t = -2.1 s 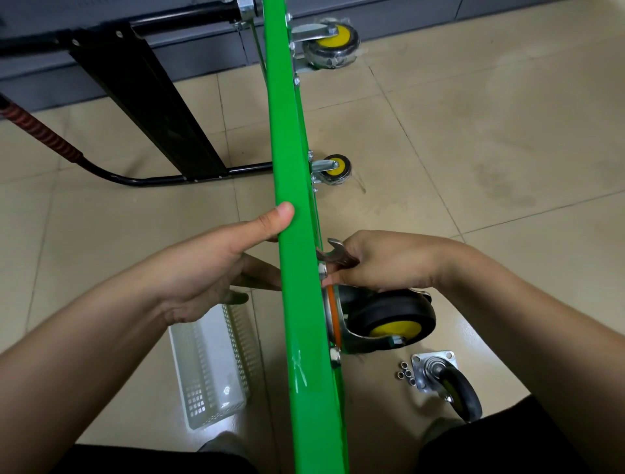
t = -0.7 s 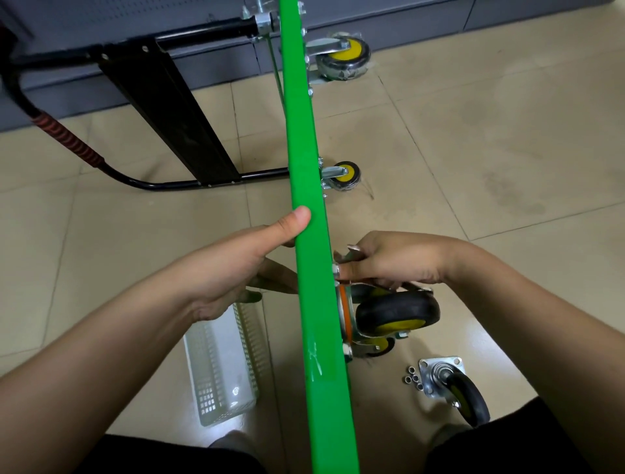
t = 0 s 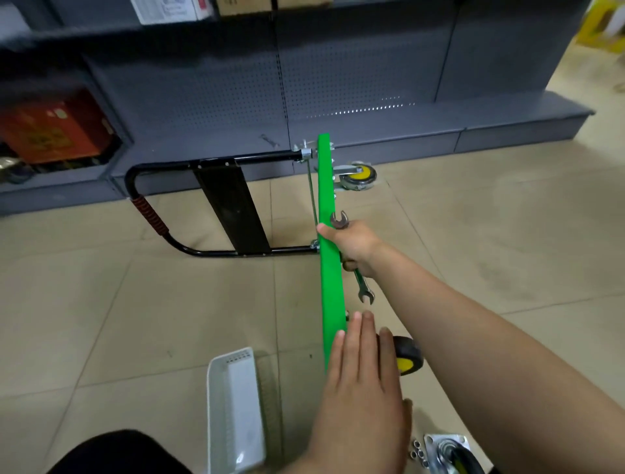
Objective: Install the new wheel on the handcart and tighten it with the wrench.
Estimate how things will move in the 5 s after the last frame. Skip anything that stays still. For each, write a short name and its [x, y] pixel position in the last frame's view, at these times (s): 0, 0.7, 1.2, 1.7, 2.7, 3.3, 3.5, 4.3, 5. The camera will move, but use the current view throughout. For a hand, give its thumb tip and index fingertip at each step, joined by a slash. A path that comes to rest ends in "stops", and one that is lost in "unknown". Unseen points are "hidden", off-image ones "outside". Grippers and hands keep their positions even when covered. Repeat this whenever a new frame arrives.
green platform handcart: [331, 264] [335, 295] [382, 317] [426, 331] [404, 312] [401, 331] [397, 337] stops
silver open-end wrench: [354, 264] [353, 275] [398, 288] [417, 300] [367, 304] [375, 317] [366, 325] [352, 318] [346, 325]
left hand: [392, 400]/[374, 346] [294, 394]/[312, 342] [276, 338]/[300, 298] [286, 293]/[306, 255] [256, 255]/[264, 245] [251, 278]/[254, 273] [250, 284]/[252, 281] stops
right hand: [318, 226]/[324, 235] [330, 233]/[335, 243] [387, 245]/[385, 258] [408, 259]/[406, 267] [353, 290]/[342, 302] [366, 308]/[358, 326] [363, 327]/[365, 336] [350, 319]/[349, 324] [343, 317]/[342, 331]

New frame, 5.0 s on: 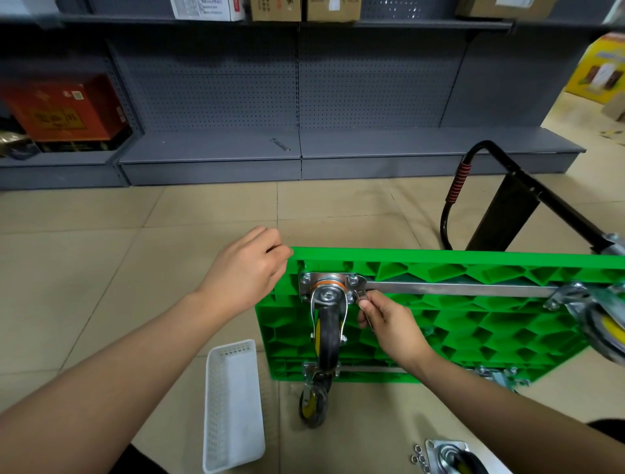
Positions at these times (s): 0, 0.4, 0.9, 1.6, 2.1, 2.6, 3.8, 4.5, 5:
silver open-end wrench: [367, 311] [369, 309] [371, 307] [393, 278] [396, 275] [397, 277] [402, 272] [369, 313] [391, 302]
left hand: [279, 253]/[282, 256] [280, 254]/[282, 257] [278, 255]/[280, 259] [279, 255]/[279, 256] [305, 287]/[303, 252] [299, 307]/[317, 266] [287, 302]/[311, 268] [297, 290]/[282, 299] [301, 296]/[311, 274]
right hand: [364, 303]/[363, 317] [365, 303]/[367, 316] [367, 302]/[370, 321] [386, 278]/[402, 276] [389, 274]/[398, 269] [415, 271]/[396, 266] [389, 271]/[437, 276] [365, 313]/[374, 350] [392, 306]/[425, 336]

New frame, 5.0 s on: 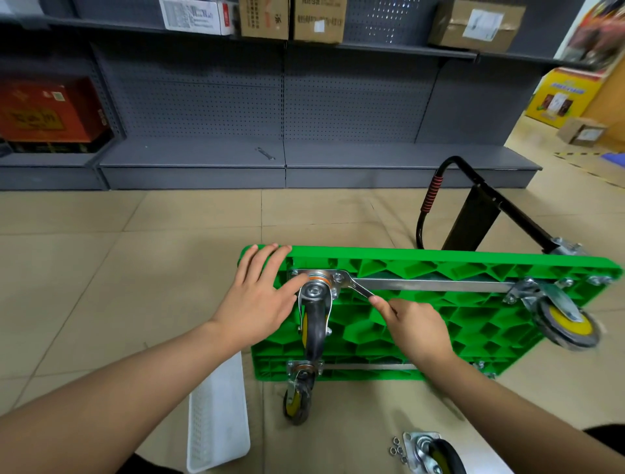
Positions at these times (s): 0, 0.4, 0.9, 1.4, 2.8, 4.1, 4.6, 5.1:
silver open-end wrench: [371, 296] [371, 296] [380, 282] [380, 264] [359, 305] [378, 280] [372, 289] [367, 304]
left hand: [289, 291]/[299, 271] [290, 300]/[304, 269] [288, 295]/[306, 270] [285, 296]/[312, 265] stops
right hand: [373, 300]/[402, 326] [371, 298]/[401, 327] [382, 282]/[420, 295] [371, 264]/[405, 258] [357, 308]/[374, 340] [373, 276]/[409, 282] [374, 285]/[401, 307] [369, 300]/[399, 326]

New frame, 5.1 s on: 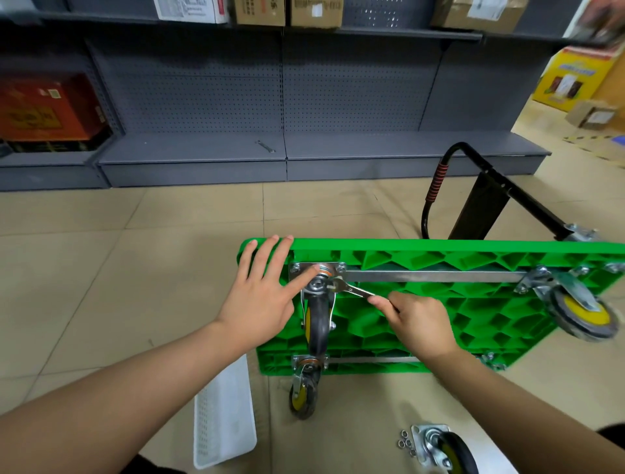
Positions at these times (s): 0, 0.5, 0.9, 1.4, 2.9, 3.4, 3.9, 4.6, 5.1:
silver open-end wrench: [372, 297] [383, 269] [382, 256] [379, 257] [377, 290] [374, 296] [358, 311] [376, 305] [376, 292]
right hand: [374, 292]/[405, 318] [384, 268]/[423, 273] [377, 256]/[412, 249] [376, 255]/[415, 252] [378, 290]/[408, 295] [371, 297]/[397, 306] [358, 310]/[369, 337] [376, 306]/[405, 330] [373, 290]/[401, 297]

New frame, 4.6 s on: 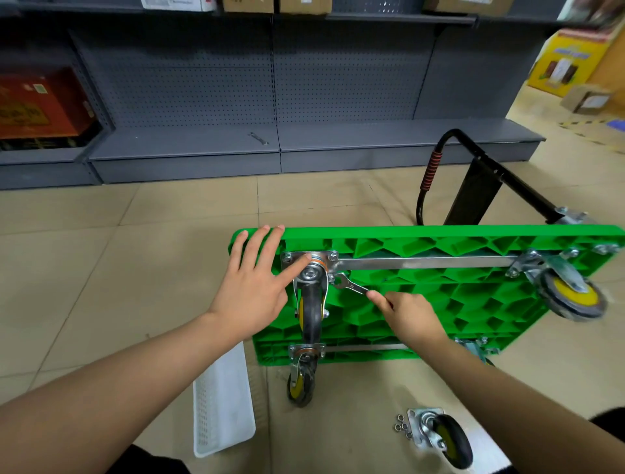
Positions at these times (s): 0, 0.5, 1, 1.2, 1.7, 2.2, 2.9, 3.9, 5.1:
silver open-end wrench: [369, 293] [369, 280] [359, 291] [347, 303] [368, 290] [368, 280] [361, 299] [370, 280] [357, 297]
right hand: [370, 293]/[398, 316] [366, 278]/[393, 284] [360, 292]/[378, 308] [348, 304]/[351, 333] [369, 292]/[396, 314] [365, 279]/[393, 286] [362, 302]/[381, 328] [369, 279]/[398, 287] [357, 298]/[375, 326]

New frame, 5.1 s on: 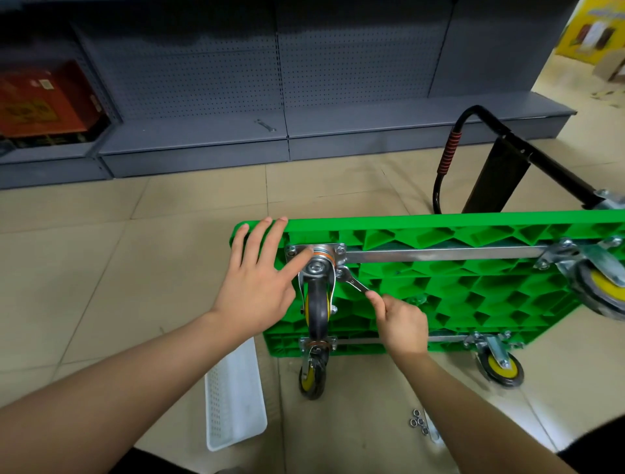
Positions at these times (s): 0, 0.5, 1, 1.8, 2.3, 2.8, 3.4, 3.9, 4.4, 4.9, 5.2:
silver open-end wrench: [368, 291] [379, 283] [377, 272] [377, 273] [380, 272] [382, 275] [375, 264] [377, 266] [380, 267] [284, 249] [256, 242]
left hand: [281, 276]/[304, 245] [284, 275]/[303, 244] [284, 274]/[304, 243] [283, 274]/[304, 243] [284, 274]/[304, 244] [284, 273]/[304, 244] [284, 275]/[304, 244] [282, 274]/[304, 242] [304, 273]/[297, 266] [288, 257]/[302, 271] [252, 250]/[258, 262]
right hand: [368, 292]/[388, 321] [381, 285]/[411, 306] [383, 280]/[416, 285] [381, 269]/[416, 279] [379, 268]/[410, 274] [386, 283]/[417, 289] [375, 267]/[411, 266] [376, 262]/[411, 273] [379, 268]/[418, 277] [290, 261]/[292, 298] [316, 252]/[333, 269]

